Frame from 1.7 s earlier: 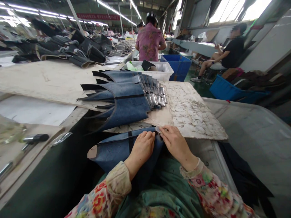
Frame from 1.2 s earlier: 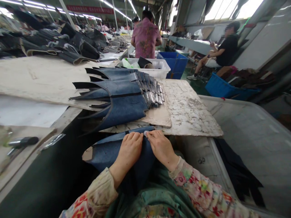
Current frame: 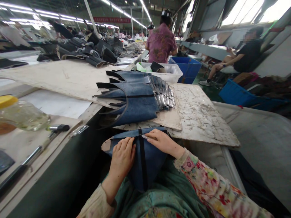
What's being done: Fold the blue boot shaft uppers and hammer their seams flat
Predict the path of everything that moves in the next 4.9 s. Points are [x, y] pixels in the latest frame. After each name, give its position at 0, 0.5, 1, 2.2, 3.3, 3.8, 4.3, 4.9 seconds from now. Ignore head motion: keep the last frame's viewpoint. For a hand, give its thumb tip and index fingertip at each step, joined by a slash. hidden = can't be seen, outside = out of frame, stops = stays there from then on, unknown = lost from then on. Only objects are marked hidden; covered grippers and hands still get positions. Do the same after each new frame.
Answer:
blue boot shaft upper: [142, 157] [144, 158] [143, 156] [142, 156] [142, 155] [144, 150] [142, 156] [143, 154]
hammer with black handle: [33, 156] [33, 156] [33, 156] [33, 156] [33, 156] [67, 164] [96, 171] [117, 149]
left hand: [134, 146]/[134, 139] [138, 142]/[141, 138] [137, 144]/[142, 139] [134, 146]/[138, 139] [103, 151]/[106, 145] unknown
right hand: [148, 139]/[144, 136] [147, 137]/[143, 138] [147, 139]/[143, 138] [147, 138]/[141, 135] [119, 145]/[114, 143] [113, 146]/[108, 146] [152, 146]/[145, 141] [158, 149]/[152, 143]

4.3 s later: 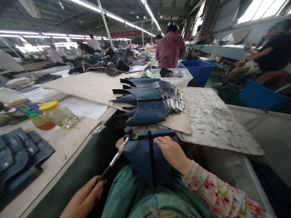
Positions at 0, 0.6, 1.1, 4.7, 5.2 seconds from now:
blue boot shaft upper: [151, 155] [156, 150] [154, 149] [191, 67] [246, 123]
hammer with black handle: [114, 160] [128, 146] [130, 158] [87, 128] [87, 128]
left hand: [102, 181]/[103, 183] [121, 168]/[123, 163] [118, 174]/[120, 171] unknown
right hand: [161, 146]/[154, 141] [167, 149]/[161, 143] [166, 149]/[161, 143] outside/[260, 26] unknown

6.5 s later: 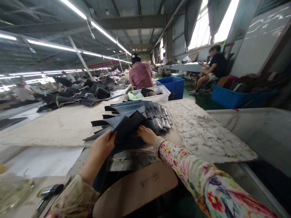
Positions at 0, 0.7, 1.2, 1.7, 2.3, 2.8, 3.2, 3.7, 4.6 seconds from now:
blue boot shaft upper: [124, 130] [120, 124] [100, 103] [83, 112] [87, 169] [142, 190] [143, 189] [148, 199] [147, 210]
left hand: [116, 133]/[115, 136] [104, 123]/[102, 128] unknown

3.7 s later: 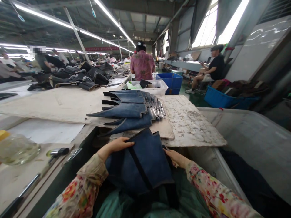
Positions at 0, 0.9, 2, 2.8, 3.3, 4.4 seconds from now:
blue boot shaft upper: [139, 165] [138, 170] [127, 165] [127, 161] [127, 162] [135, 171]
left hand: [136, 144]/[134, 146] [144, 152]/[145, 141] [151, 150]/[153, 145] [156, 150]/[159, 144] [156, 150]/[158, 144] [131, 164]/[132, 154]
right hand: [162, 149]/[162, 158] [165, 157]/[160, 150] [166, 154]/[162, 151] [166, 149]/[163, 146] [163, 146]/[160, 141] [142, 155]/[139, 150]

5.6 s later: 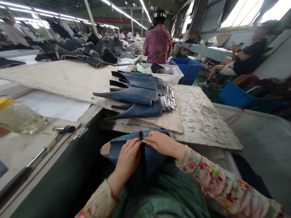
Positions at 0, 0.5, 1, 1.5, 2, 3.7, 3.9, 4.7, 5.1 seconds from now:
blue boot shaft upper: [143, 159] [143, 154] [142, 160] [140, 161] [138, 162] [140, 161] [142, 161] [141, 159] [143, 161]
hammer with black handle: [35, 160] [35, 160] [35, 160] [35, 160] [35, 160] hidden [87, 179] [106, 170] [115, 167]
left hand: [139, 147]/[142, 144] [139, 148]/[143, 143] [136, 148]/[139, 141] [131, 150]/[133, 141] [114, 152]/[115, 144] unknown
right hand: [147, 142]/[144, 142] [146, 142]/[142, 139] [148, 140]/[144, 136] [139, 144]/[134, 141] [120, 147]/[117, 144] [157, 146]/[152, 140] [157, 146]/[152, 141] [160, 148]/[154, 142] [160, 148]/[154, 143]

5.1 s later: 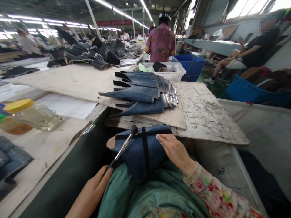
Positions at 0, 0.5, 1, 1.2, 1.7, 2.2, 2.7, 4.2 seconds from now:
hammer with black handle: [118, 155] [119, 152] [122, 155] [123, 158] [122, 149] [141, 150] [146, 148] [38, 152]
left hand: [110, 172]/[112, 172] [113, 172]/[115, 169] [113, 173]/[116, 168] [114, 174]/[116, 171] [118, 169]/[120, 165] [134, 161]/[135, 160] [138, 159]/[138, 163] [36, 165]/[34, 159]
right hand: [160, 140]/[155, 135] [161, 141]/[155, 135] [163, 142]/[157, 137] [163, 142]/[157, 136] [165, 143]/[158, 137] [168, 144]/[161, 137] [168, 144]/[162, 138] [167, 130]/[168, 128]

